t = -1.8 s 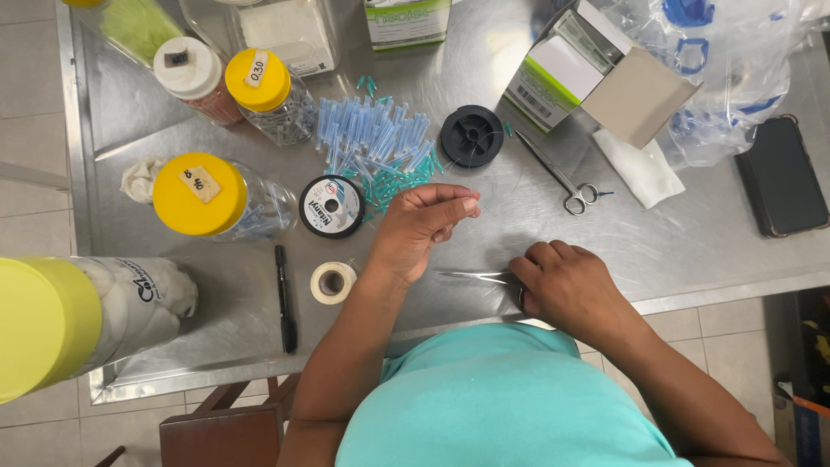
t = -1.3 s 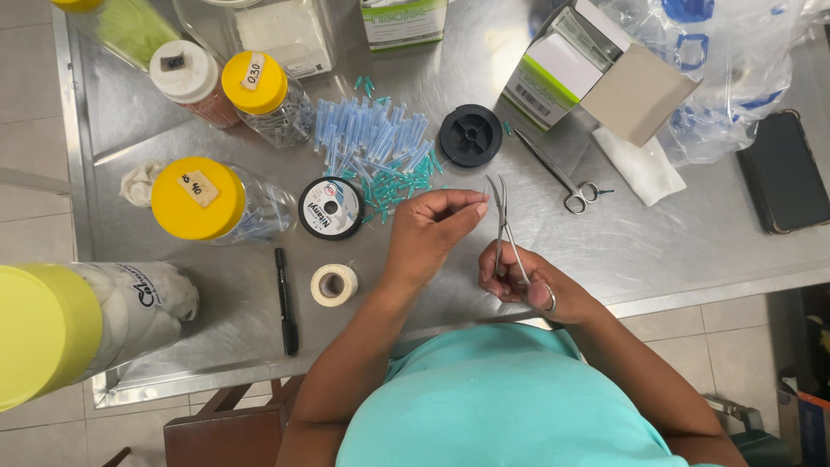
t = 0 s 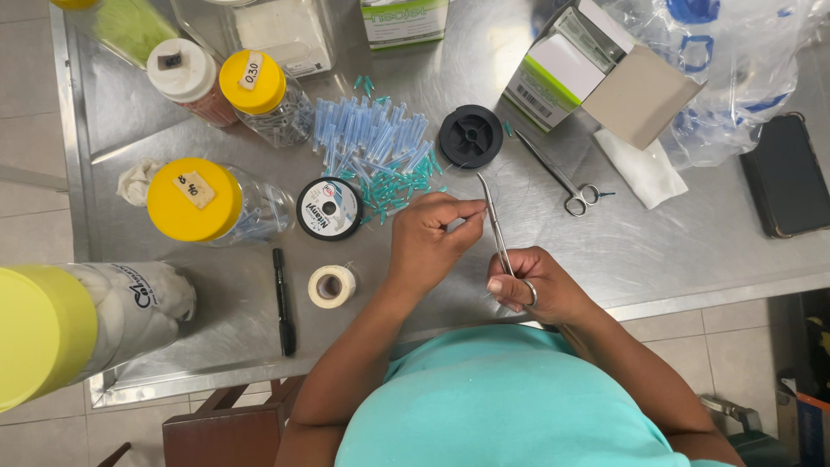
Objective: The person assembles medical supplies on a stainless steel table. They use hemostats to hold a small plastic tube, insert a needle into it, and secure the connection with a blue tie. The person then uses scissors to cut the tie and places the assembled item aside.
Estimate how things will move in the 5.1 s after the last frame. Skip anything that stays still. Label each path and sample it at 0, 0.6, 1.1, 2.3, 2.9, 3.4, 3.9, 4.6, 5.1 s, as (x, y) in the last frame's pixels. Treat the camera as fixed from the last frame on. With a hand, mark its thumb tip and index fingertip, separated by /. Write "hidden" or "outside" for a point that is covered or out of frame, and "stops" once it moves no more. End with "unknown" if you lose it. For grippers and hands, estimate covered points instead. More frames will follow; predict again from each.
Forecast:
steel hemostat forceps: (499, 239) (501, 240) (495, 242) (501, 237) (501, 238) (514, 255) (515, 258) (514, 269) (506, 262)
thin needle with nylon thread: (485, 198) (483, 195) (480, 195) (485, 209) (486, 211) (485, 217) (487, 217) (448, 180) (450, 181)
left hand: (486, 216)/(486, 201) (475, 198)/(476, 187) (473, 199)/(474, 189) (482, 216)/(485, 206) (480, 221)/(485, 213) (479, 219)/(482, 211) (484, 222)/(487, 214) (441, 190)/(446, 179) (449, 195)/(449, 182)
right hand: (486, 282)/(496, 296) (529, 286)/(481, 288) (506, 292)/(483, 289) (541, 258)/(503, 299) (535, 262)/(501, 300) (502, 315)/(515, 296) (503, 314)/(518, 298) (540, 322)/(535, 253) (552, 314)/(550, 282)

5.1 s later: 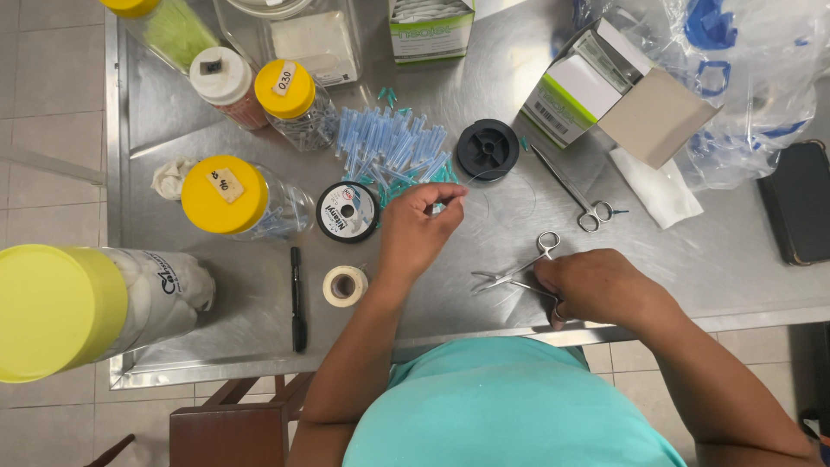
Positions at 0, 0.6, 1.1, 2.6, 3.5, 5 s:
thin needle with nylon thread: (466, 192) (485, 207) (482, 204) (488, 201) (504, 211) (493, 205)
left hand: (463, 206)/(464, 193) (474, 222)/(481, 213) (474, 212)/(478, 211) (481, 210)/(486, 185) (494, 227)/(504, 211) (488, 218)/(494, 206)
right hand: (559, 329)/(559, 297) (494, 200)/(496, 197) (497, 178)/(503, 187) (508, 210)/(498, 206) (506, 202)/(506, 197) (509, 200)/(506, 200)

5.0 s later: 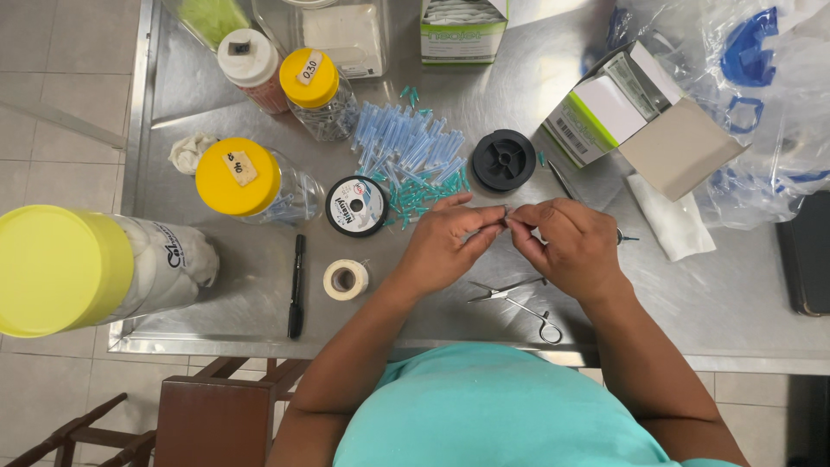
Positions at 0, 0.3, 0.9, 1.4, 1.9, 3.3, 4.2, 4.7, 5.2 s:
thin needle with nylon thread: (506, 217) (507, 242) (501, 225) (501, 221) (491, 226) (515, 209) (503, 217) (501, 220) (505, 209)
translucent blue needle cap: hidden hidden hidden hidden hidden hidden (483, 224) (483, 224) (496, 213)
left hand: (499, 229)/(507, 218) (503, 250)/(493, 214) (497, 234)/(499, 206) (494, 228)/(495, 219) (488, 226)/(489, 223) (436, 220)/(432, 221) (487, 228)/(485, 220) (486, 226)/(487, 218) (494, 224)/(496, 213)
right hand: (523, 214)/(519, 213) (507, 262)/(504, 195) (506, 220)/(506, 220) (509, 215)/(508, 219) (489, 234)/(486, 208) (525, 201)/(524, 203) (515, 211)/(514, 210) (511, 213)/(505, 212) (507, 238)/(517, 181)

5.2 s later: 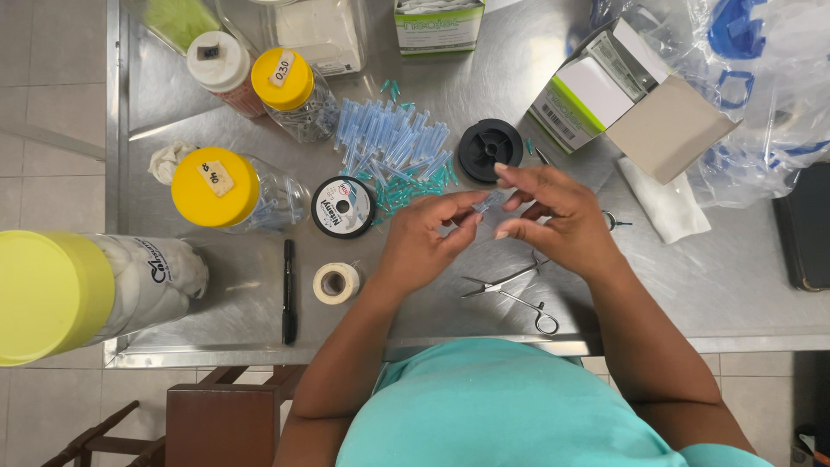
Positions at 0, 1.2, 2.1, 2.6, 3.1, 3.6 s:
thin needle with nylon thread: (490, 201) (491, 222) (495, 221) (488, 209) hidden hidden
translucent blue needle cap: (481, 206) (487, 223) (491, 223) (483, 210) hidden hidden
left hand: (479, 217)/(481, 206) (485, 223)/(485, 217) (482, 226)/(493, 209) (484, 222)/(481, 195) (352, 212)/(310, 177) (314, 182)/(210, 163)
right hand: (494, 231)/(502, 172) (495, 223)/(491, 217) (502, 216)/(502, 215) (493, 212)/(497, 207) (404, 190)/(401, 147) (226, 205)/(230, 130)

